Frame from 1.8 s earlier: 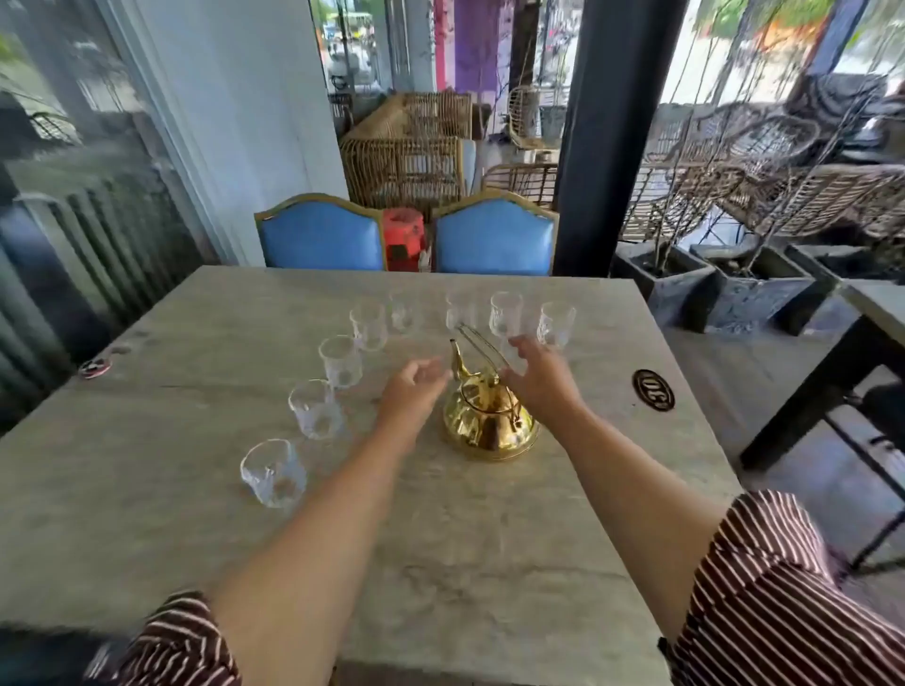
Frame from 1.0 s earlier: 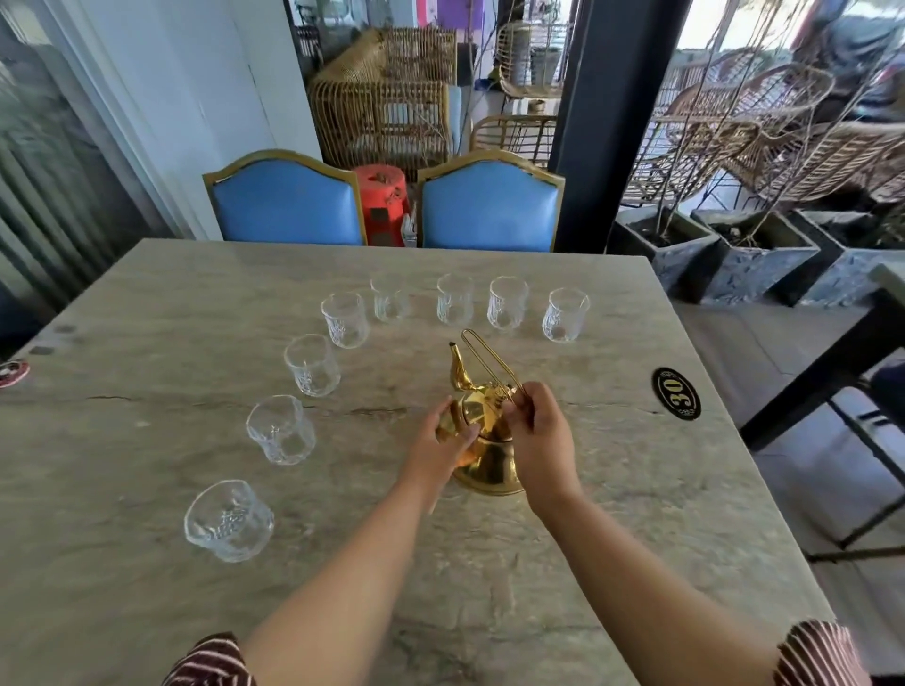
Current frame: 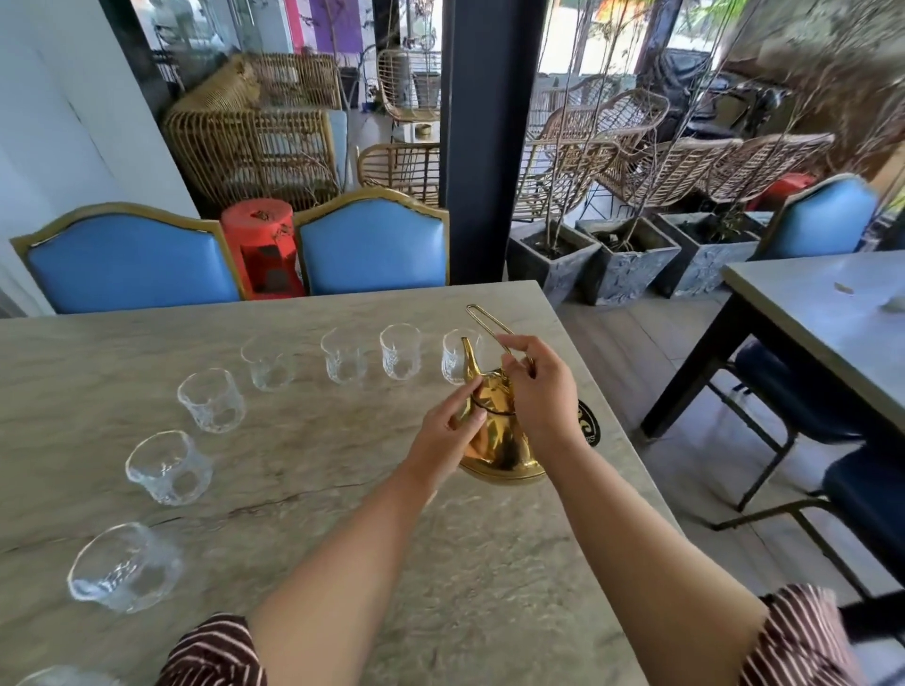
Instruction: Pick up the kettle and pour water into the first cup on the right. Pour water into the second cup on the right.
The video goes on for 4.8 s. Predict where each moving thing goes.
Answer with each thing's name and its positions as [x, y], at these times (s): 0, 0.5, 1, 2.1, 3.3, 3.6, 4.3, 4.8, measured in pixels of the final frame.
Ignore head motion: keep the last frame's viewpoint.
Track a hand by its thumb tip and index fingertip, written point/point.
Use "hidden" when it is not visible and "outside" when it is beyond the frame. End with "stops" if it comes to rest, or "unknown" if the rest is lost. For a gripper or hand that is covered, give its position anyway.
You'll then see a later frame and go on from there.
gold metal kettle: [502, 431] [504, 424] [497, 425] [496, 425] [489, 426] [479, 429] [413, 406] [412, 411]
left hand: [484, 412]/[481, 378] [486, 396]/[484, 370] [481, 395]/[485, 370] [475, 390]/[478, 370] [474, 394]/[478, 371] [468, 403]/[470, 373] [394, 379]/[400, 356] [393, 381]/[399, 361]
right hand: [512, 354]/[501, 335] [503, 335]/[493, 323] [495, 330]/[488, 319] [492, 325]/[484, 317] [497, 333]/[489, 324] [491, 352]/[484, 338] [409, 312]/[402, 306] [405, 315]/[398, 311]

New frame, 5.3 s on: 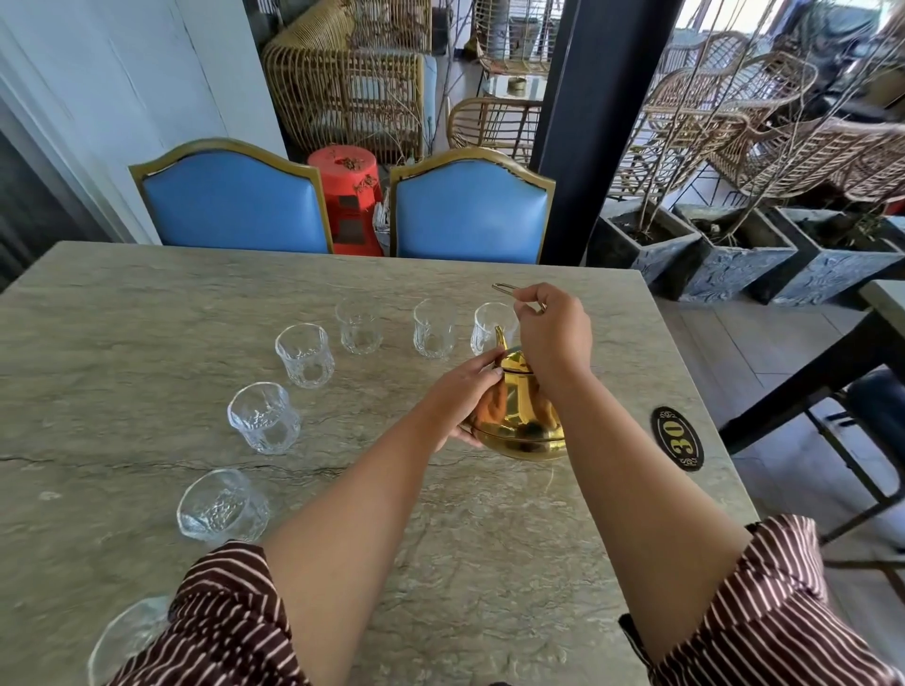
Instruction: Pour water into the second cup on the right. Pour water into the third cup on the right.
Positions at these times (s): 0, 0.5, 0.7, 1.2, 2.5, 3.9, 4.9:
gold metal kettle: [518, 407] [518, 406] [521, 405] [522, 407] [462, 399] stops
left hand: [497, 369]/[502, 347] [496, 366]/[503, 346] [500, 366]/[506, 346] [502, 366]/[510, 345] [452, 374]/[442, 342] [452, 365]/[445, 339] [453, 372]/[443, 340]
right hand: [525, 299]/[519, 291] [525, 297]/[518, 288] [529, 297]/[523, 288] [532, 296]/[525, 289] [457, 297]/[452, 292] [452, 287]/[447, 282] [457, 292]/[452, 290]

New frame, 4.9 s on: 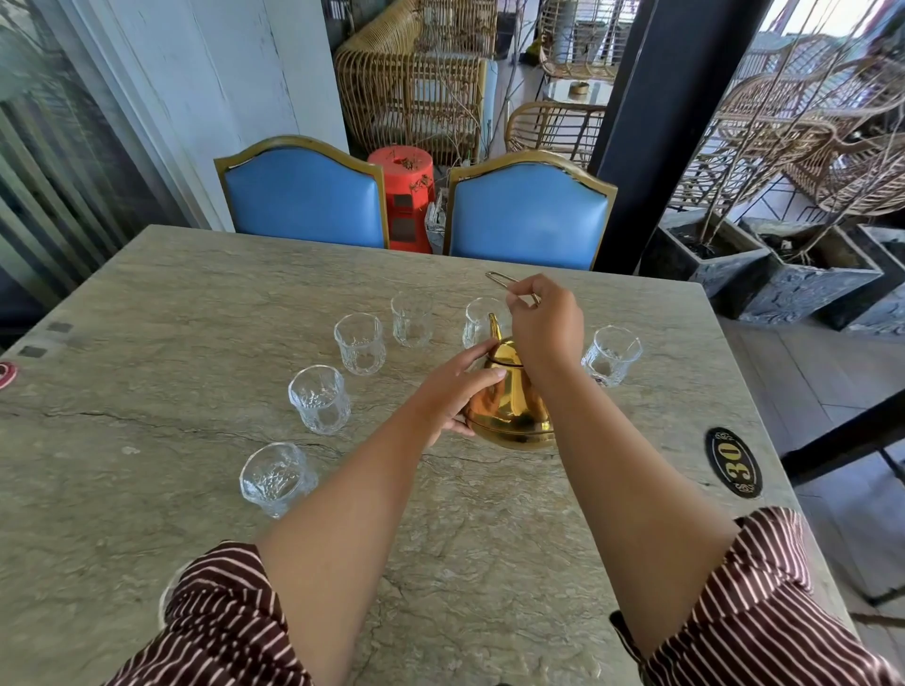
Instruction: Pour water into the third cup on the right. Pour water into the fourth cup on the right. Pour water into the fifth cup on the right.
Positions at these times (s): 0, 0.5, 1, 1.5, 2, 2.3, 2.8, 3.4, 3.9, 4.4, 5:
gold metal kettle: [512, 396] [479, 393] [443, 380] [439, 377] [438, 376] [438, 378] [438, 377] [440, 382] [418, 402] [409, 405] [406, 404]
left hand: [505, 370]/[496, 338] [469, 374]/[459, 335] [429, 356]/[420, 327] [428, 349]/[417, 324] [424, 347]/[416, 322] [426, 347]/[417, 324] [424, 347]/[416, 324] [430, 360]/[419, 325] [404, 383]/[384, 348] [393, 380]/[377, 356] [388, 378]/[373, 355]
right hand: [516, 292]/[511, 289] [480, 301]/[476, 295] [426, 279]/[422, 274] [420, 275]/[415, 270] [415, 272]/[411, 267] [415, 273]/[411, 268] [415, 272]/[409, 268] [431, 287]/[426, 288] [390, 306]/[385, 304] [367, 301]/[361, 300] [360, 300]/[355, 297]

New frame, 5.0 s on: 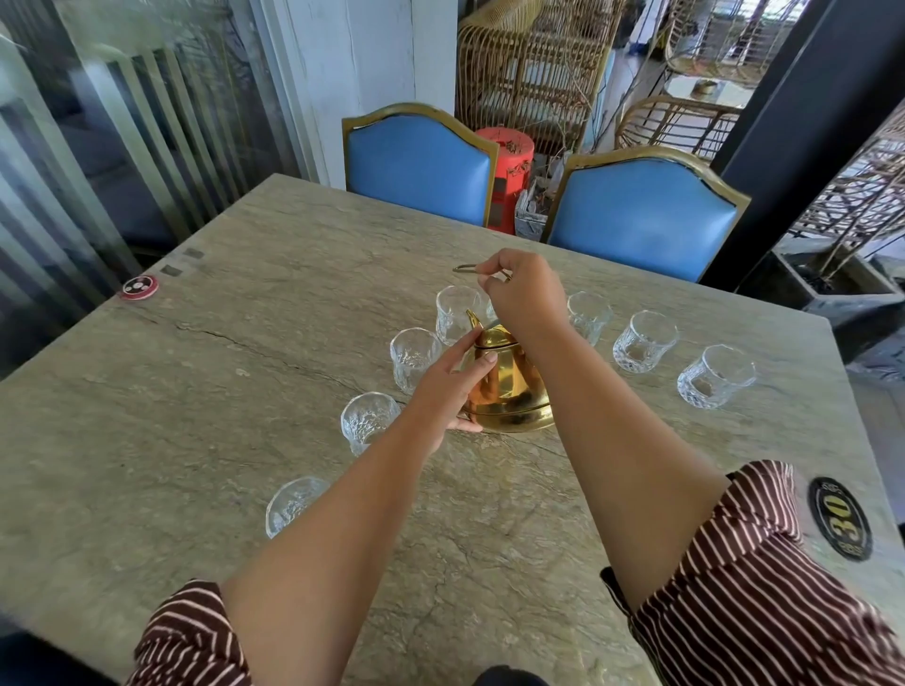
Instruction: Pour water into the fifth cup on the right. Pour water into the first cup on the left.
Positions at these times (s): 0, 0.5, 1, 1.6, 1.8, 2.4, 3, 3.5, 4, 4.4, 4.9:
gold metal kettle: [509, 380] [509, 381] [508, 380] [510, 387] [508, 399] [490, 445] [479, 449] [475, 447] stops
left hand: [497, 352]/[481, 327] [497, 352]/[482, 328] [497, 349]/[483, 327] [499, 365]/[483, 329] [501, 377]/[481, 337] [475, 421]/[452, 385] [461, 420]/[442, 387] [458, 418]/[439, 384] stops
right hand: [486, 271]/[479, 268] [485, 269]/[478, 267] [483, 268]/[477, 265] [503, 286]/[496, 284] [505, 301]/[500, 297] [448, 333]/[441, 331] [433, 328]/[423, 329] [424, 326]/[418, 324] [419, 331]/[414, 329] [419, 332]/[412, 330] [435, 335]/[427, 334]

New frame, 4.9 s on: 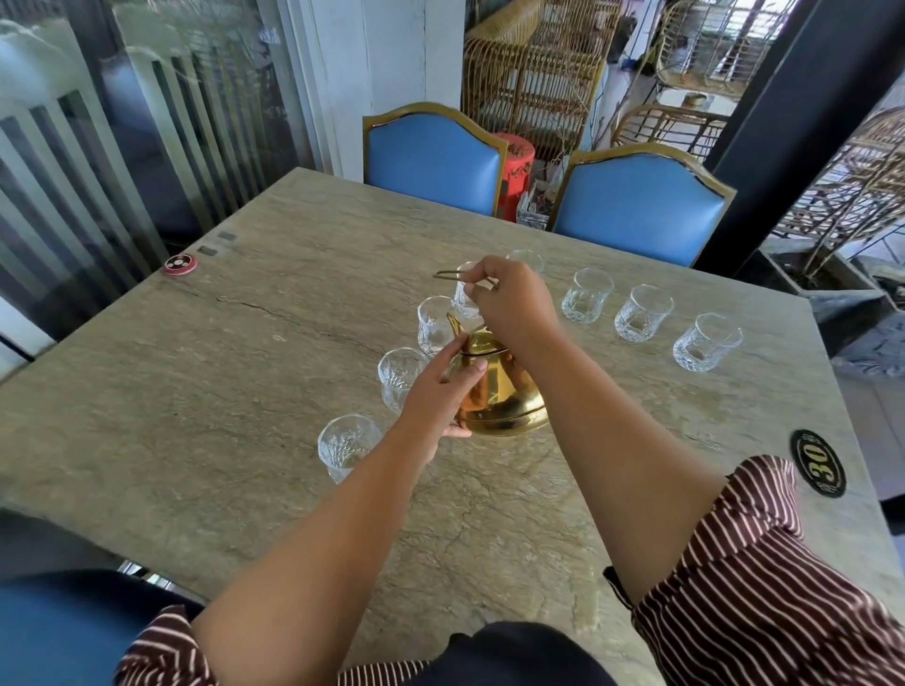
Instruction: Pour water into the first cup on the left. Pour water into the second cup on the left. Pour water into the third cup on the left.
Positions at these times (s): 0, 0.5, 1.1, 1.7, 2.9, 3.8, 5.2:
gold metal kettle: [499, 385] [516, 417] [500, 444] [497, 454] [503, 451] [488, 504] [434, 580]
left hand: [486, 357]/[465, 333] [497, 397]/[467, 355] [483, 426]/[450, 394] [478, 432]/[448, 402] [481, 430]/[450, 399] [474, 484]/[439, 429] [409, 558]/[385, 503]
right hand: [470, 282]/[463, 282] [486, 314]/[479, 311] [437, 340]/[431, 341] [431, 347]/[424, 347] [432, 340]/[425, 341] [458, 394]/[448, 388] [353, 446]/[349, 445]

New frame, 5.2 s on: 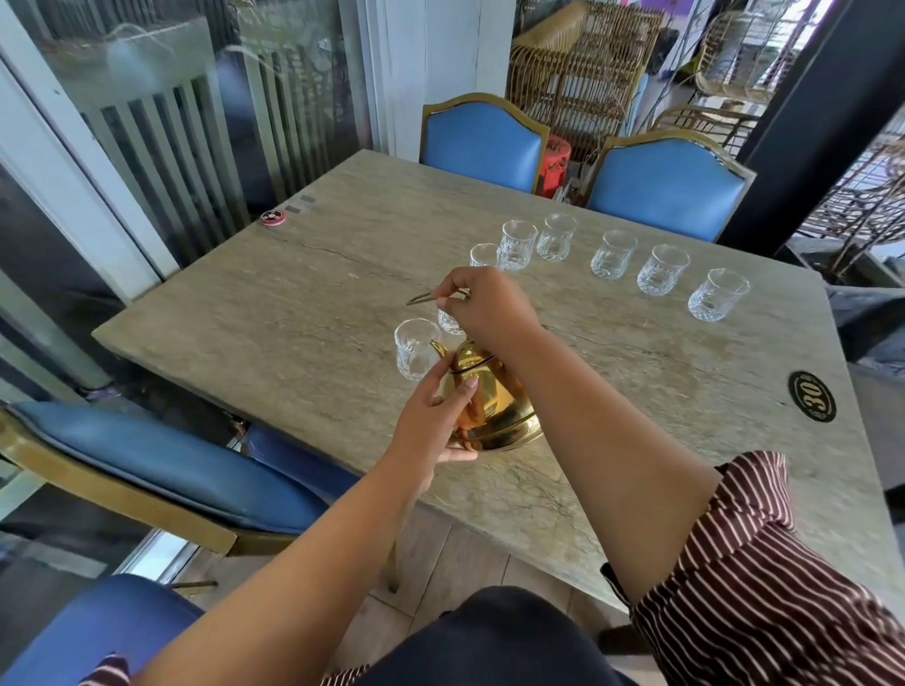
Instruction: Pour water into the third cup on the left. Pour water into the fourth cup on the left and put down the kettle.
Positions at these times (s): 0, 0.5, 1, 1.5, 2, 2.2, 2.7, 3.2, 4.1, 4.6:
gold metal kettle: [491, 397] [487, 397] [489, 394] [487, 394] [487, 396] [486, 396] [497, 419] [586, 379] [631, 360] [630, 360]
left hand: [475, 376]/[455, 352] [471, 376]/[450, 353] [470, 372]/[448, 351] [467, 371]/[447, 348] [467, 373]/[447, 351] [468, 373]/[448, 351] [482, 407]/[469, 356] [567, 372]/[546, 341] [615, 352]/[603, 332] [586, 353]/[588, 343]
right hand: [440, 297]/[437, 299] [435, 297]/[432, 298] [431, 292]/[427, 295] [430, 289]/[424, 292] [433, 289]/[426, 291] [434, 289]/[429, 290] [486, 332]/[498, 319] [599, 320]/[611, 328] [643, 317]/[655, 325] [659, 326]/[658, 326]

